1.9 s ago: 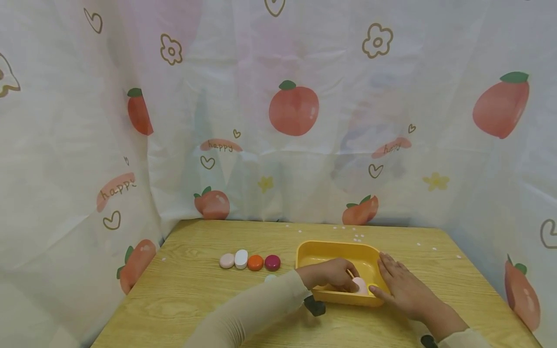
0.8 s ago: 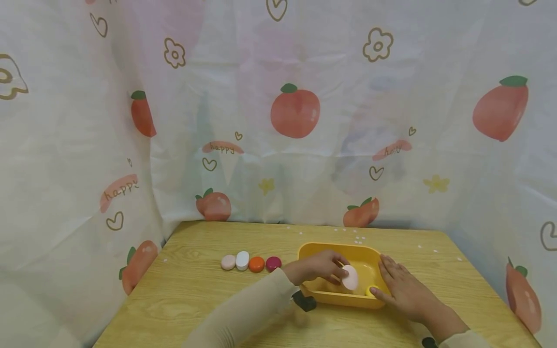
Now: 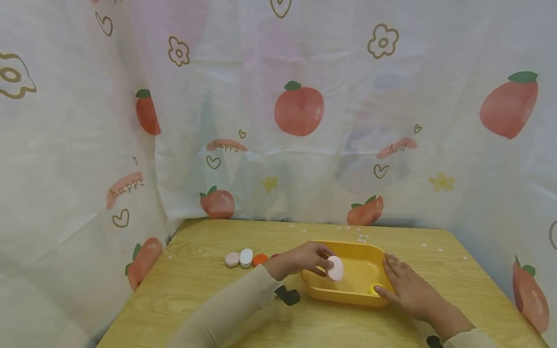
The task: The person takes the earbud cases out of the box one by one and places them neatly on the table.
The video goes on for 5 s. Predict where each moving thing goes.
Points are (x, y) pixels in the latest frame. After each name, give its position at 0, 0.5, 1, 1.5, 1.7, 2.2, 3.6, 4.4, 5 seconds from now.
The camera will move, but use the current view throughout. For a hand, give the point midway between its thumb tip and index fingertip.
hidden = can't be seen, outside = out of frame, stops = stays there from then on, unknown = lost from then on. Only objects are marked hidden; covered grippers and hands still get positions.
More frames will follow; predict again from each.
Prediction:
pale pink oval earbud case: (335, 269) (315, 260) (296, 251) (282, 248) (276, 248) (263, 250) (257, 277) stops
left hand: (345, 262) (325, 254) (306, 245) (293, 241) (286, 242) (273, 242) (269, 269) (269, 272) (269, 274)

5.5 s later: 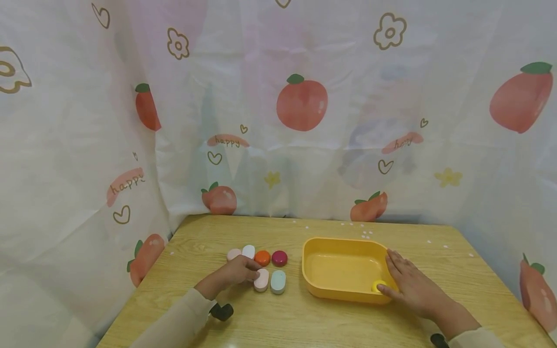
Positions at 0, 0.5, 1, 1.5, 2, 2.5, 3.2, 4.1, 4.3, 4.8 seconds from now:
left hand: (271, 273) (273, 263) (291, 247) (310, 243) (333, 245) (356, 252) (379, 264) (391, 280) stops

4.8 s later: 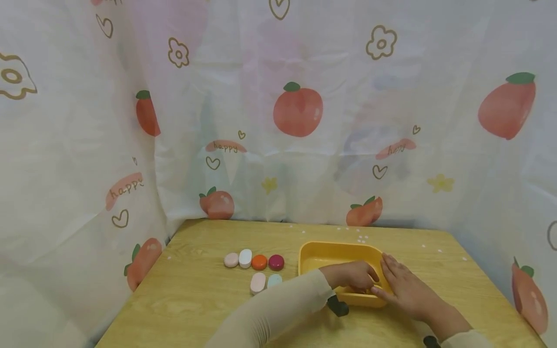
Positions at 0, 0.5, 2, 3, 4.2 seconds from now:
yellow round earbud case: hidden (372, 287) (348, 271) (319, 258) (285, 259)
left hand: (385, 286) (382, 287) (357, 268) (330, 255) (297, 256)

